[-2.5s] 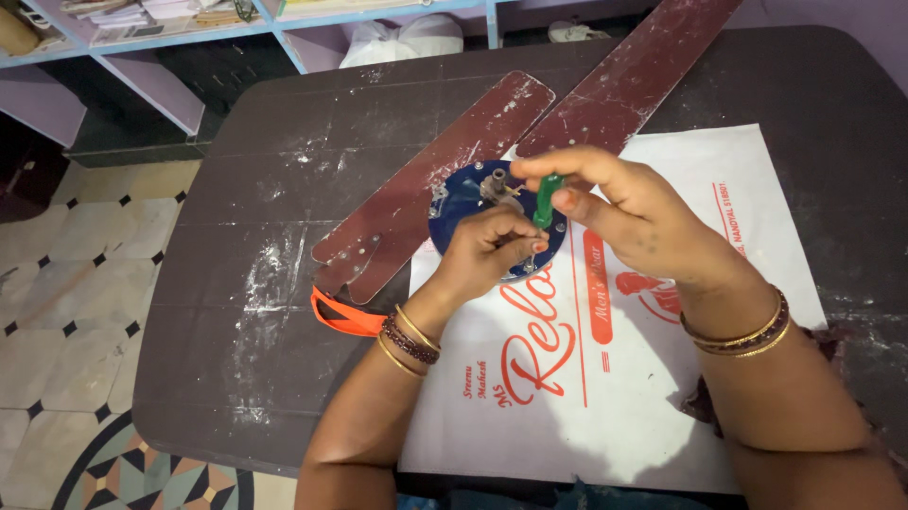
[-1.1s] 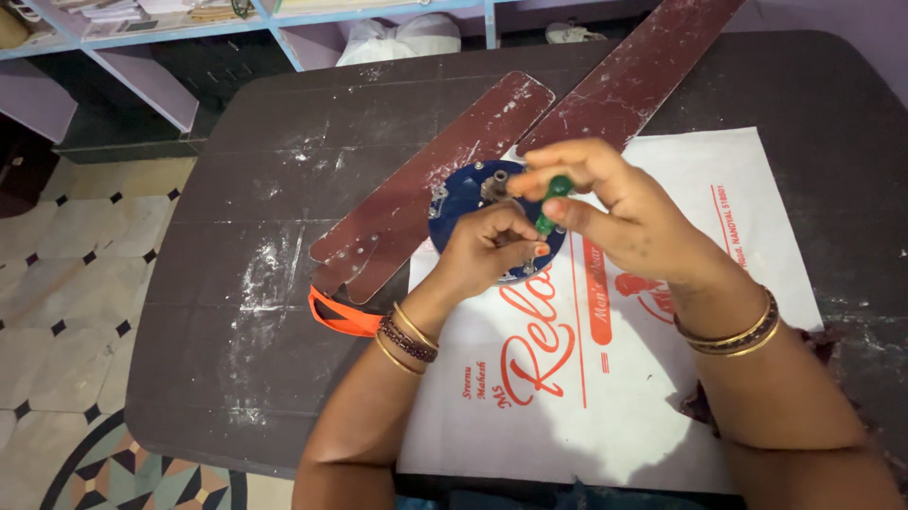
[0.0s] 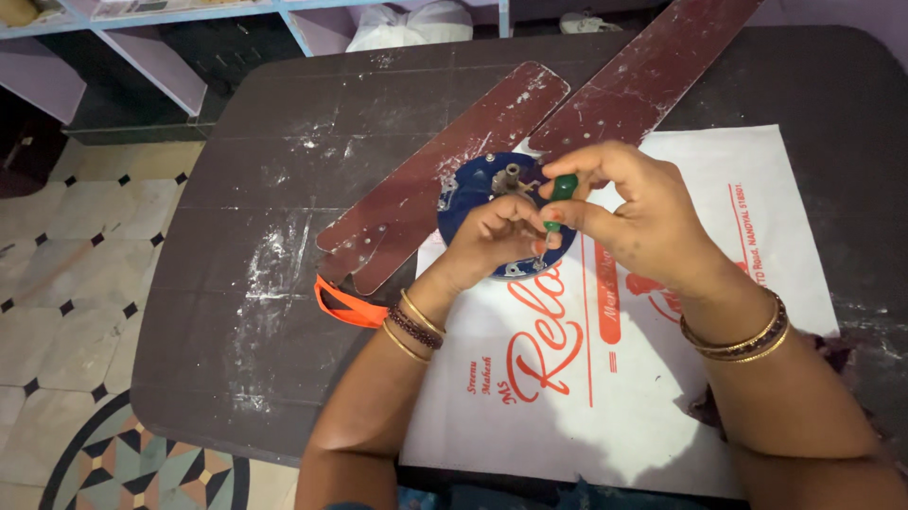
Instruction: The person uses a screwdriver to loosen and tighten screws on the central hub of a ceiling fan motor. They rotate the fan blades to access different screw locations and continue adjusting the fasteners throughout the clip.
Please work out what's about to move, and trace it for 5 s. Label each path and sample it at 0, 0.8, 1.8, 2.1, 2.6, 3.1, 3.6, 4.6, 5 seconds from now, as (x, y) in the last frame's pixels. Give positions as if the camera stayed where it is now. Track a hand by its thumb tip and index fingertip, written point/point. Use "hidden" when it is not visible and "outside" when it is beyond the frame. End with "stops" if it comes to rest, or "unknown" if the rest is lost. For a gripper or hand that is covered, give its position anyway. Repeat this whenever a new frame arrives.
green-handled screwdriver: (553, 222) (556, 221) (553, 217) (560, 206) (546, 236) (548, 237) (530, 226) (555, 242) (565, 235)
left hand: (535, 243)/(539, 230) (552, 245)/(556, 234) (553, 242)/(551, 238) (556, 245)/(556, 240) (556, 267)/(561, 254) (550, 262)/(559, 248) (543, 262)/(551, 253) (544, 271)/(543, 224) (552, 276)/(552, 235)
right hand: (554, 213)/(555, 173) (539, 198)/(557, 163) (548, 200)/(538, 170) (531, 205)/(550, 178) (543, 235)/(521, 203) (546, 223)/(540, 204) (534, 236)/(524, 205) (573, 226)/(572, 258) (613, 168)/(583, 188)

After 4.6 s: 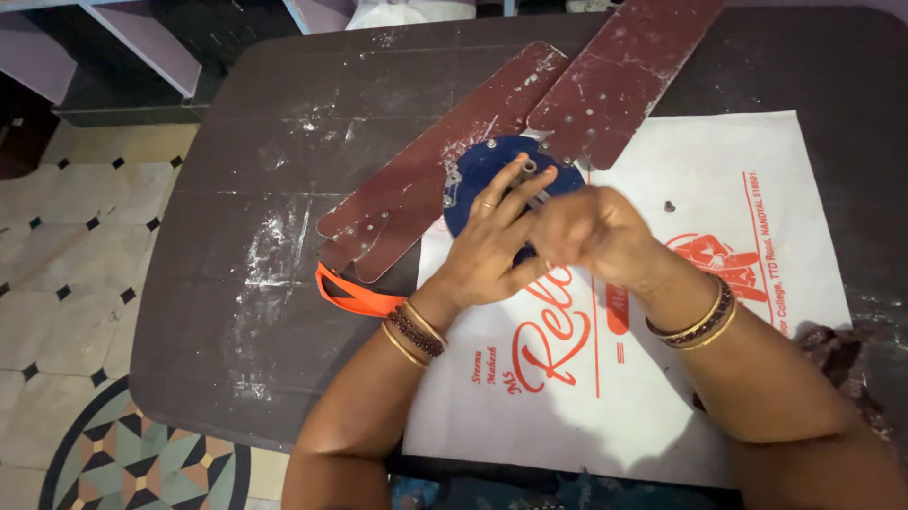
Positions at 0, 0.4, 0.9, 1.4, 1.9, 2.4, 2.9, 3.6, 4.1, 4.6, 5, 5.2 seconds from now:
green-handled screwdriver: (565, 235) (574, 227) (576, 228) (578, 229) (580, 230) (588, 221) (585, 243) (584, 231) (591, 226) (606, 196) (601, 209) (624, 194)
left hand: (551, 264)/(550, 216) (559, 269)/(559, 228) (552, 246)/(554, 209) (560, 253)/(561, 245) (571, 265)/(563, 251) (571, 259)/(569, 240) (570, 260)/(561, 251) (568, 253)/(558, 250) (570, 256)/(558, 250) (568, 248)/(560, 220) (531, 221)/(511, 154) (537, 237)/(529, 166)
right hand: (584, 219)/(582, 251) (627, 158)/(593, 179) (523, 238)/(514, 222) (546, 209)/(531, 217) (621, 181)/(630, 225) (653, 127)/(624, 179) (620, 232)/(632, 270) (648, 159)/(609, 220) (676, 147)/(623, 206) (632, 137)/(601, 164) (595, 229)/(560, 194) (605, 217)/(580, 204)

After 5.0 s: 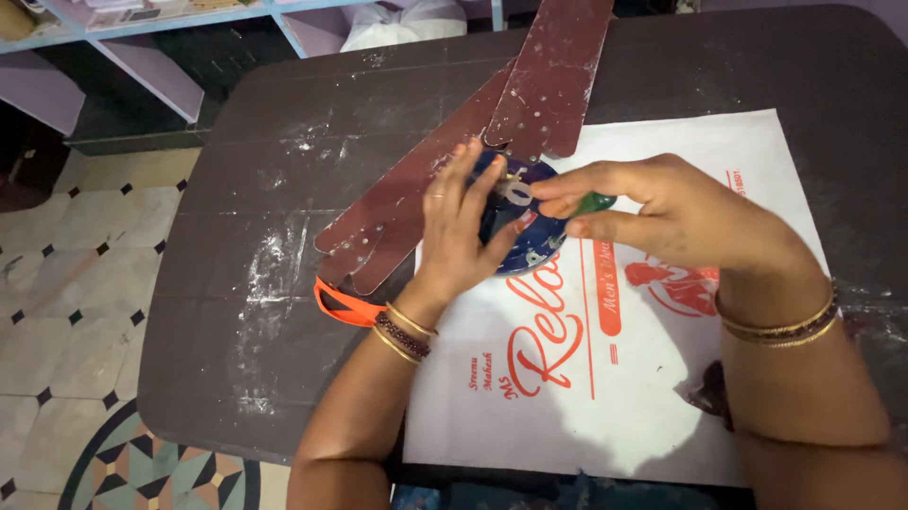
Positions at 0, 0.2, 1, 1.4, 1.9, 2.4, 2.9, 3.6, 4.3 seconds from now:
green-handled screwdriver: (586, 207) (607, 191) (574, 209) (580, 200) (602, 156) (593, 198) (584, 212) (584, 203) (589, 189)
blue ceiling fan motor with attached maroon blade: (499, 213) (499, 214) (498, 209) (500, 222) (503, 224) (497, 224) (496, 228) (499, 228) (493, 238)
left hand: (521, 221)/(498, 157) (527, 237)/(516, 168) (521, 204)/(494, 151) (517, 219)/(507, 163) (517, 218)/(491, 169) (516, 237)/(500, 175) (505, 229)/(502, 193) (515, 222)/(507, 195) (518, 224)/(504, 210)
right hand: (580, 226)/(546, 194) (590, 214)/(566, 202) (567, 171)/(569, 201) (598, 142)/(599, 184) (626, 115)/(600, 114) (591, 213)/(576, 202) (593, 201)/(580, 203) (619, 126)/(605, 178) (649, 92)/(627, 148)

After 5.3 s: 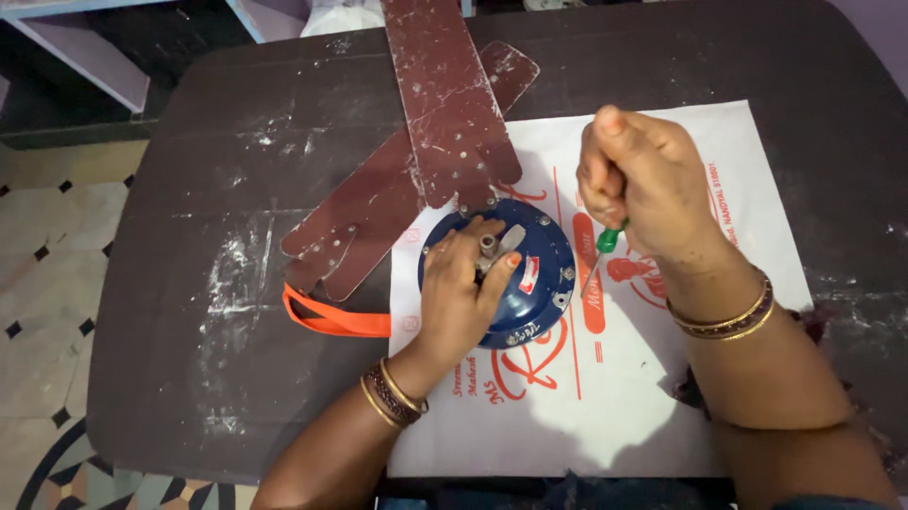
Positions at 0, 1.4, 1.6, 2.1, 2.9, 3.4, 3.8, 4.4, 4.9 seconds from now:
green-handled screwdriver: (609, 238) (621, 226) (614, 227) (611, 230) (601, 217) (572, 246) (595, 249) (603, 227) (600, 231)
left hand: (516, 256)/(497, 226) (542, 234)/(546, 203) (541, 233)/(542, 210) (533, 238)/(541, 207) (541, 247)/(546, 214) (570, 284)/(567, 276) (568, 285)/(581, 256) (572, 291)/(577, 253) (572, 287)/(586, 241)
right hand: (619, 108)/(609, 180) (687, 142)/(686, 205) (675, 147)/(673, 204) (673, 148)/(668, 210) (661, 152)/(610, 181) (587, 218)/(556, 243) (620, 228)/(596, 264) (676, 128)/(646, 195) (683, 140)/(640, 197)

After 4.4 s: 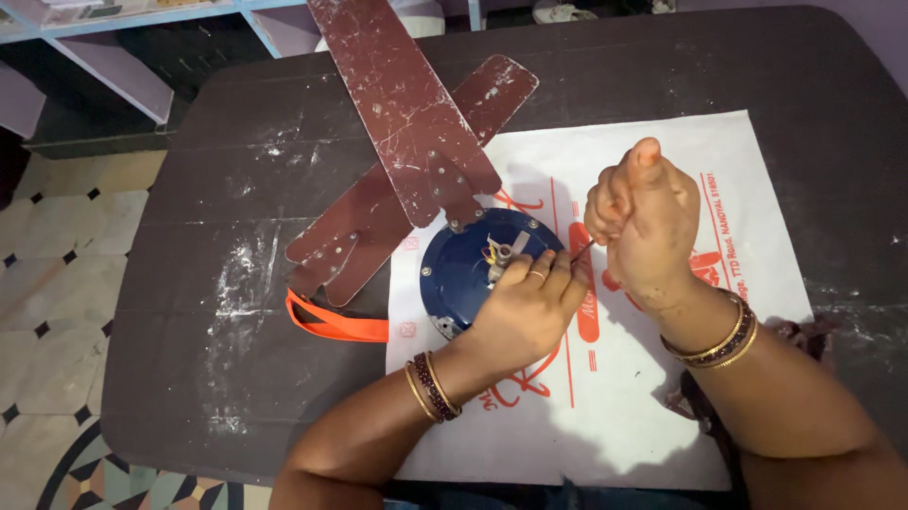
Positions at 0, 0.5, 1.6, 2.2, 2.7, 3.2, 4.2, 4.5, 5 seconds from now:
green-handled screwdriver: (594, 239) (592, 243) (569, 235) (595, 236) (586, 240) (568, 243) (718, 151) (634, 208) (578, 225)
blue ceiling fan motor with attached maroon blade: (495, 276) (494, 280) (499, 277) (503, 274) (500, 276) (493, 276) (497, 274) (495, 268) (483, 260)
left hand: (568, 302)/(573, 265) (567, 299)/(581, 253) (568, 301)/(574, 274) (561, 296)/(564, 285) (563, 295)/(568, 264) (561, 284)/(565, 260) (553, 340)/(553, 263) (552, 322)/(540, 260) (494, 286)/(485, 250)
right hand: (663, 143)/(638, 208) (670, 155)/(633, 210) (547, 173)/(530, 196) (606, 131)/(582, 147) (591, 147)/(585, 157) (565, 189)/(566, 229) (797, 60)/(758, 67) (708, 106)/(656, 189) (629, 171)/(611, 199)

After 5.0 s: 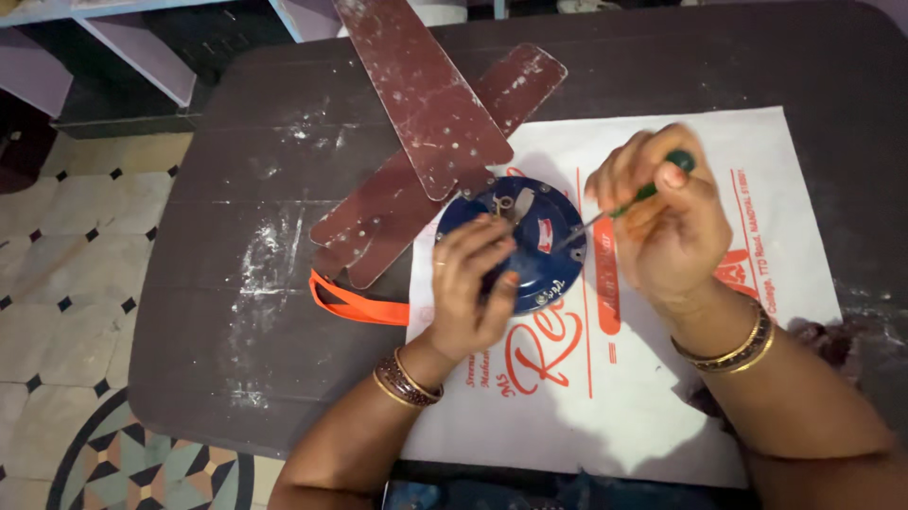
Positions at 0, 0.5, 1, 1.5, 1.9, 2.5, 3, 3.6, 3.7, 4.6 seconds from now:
green-handled screwdriver: (613, 210) (722, 163) (635, 166) (576, 153) (538, 203) (625, 195) (628, 218) (638, 223) (636, 227) (595, 245)
left hand: (518, 271)/(511, 234) (521, 252)/(497, 206) (502, 259)/(482, 207) (475, 233)/(485, 217) (460, 236)/(448, 193) (485, 240)/(476, 226) (507, 249)/(487, 211) (473, 239)/(479, 216) (469, 240)/(477, 225) (516, 246)/(500, 209)
right hand: (671, 155)/(648, 184) (712, 115)/(699, 123) (700, 183)/(741, 178) (618, 148)/(620, 143) (588, 188)/(578, 183) (631, 222)/(621, 187) (637, 240)/(624, 210) (646, 239)/(638, 213) (650, 245)/(638, 220) (635, 265)/(604, 228)

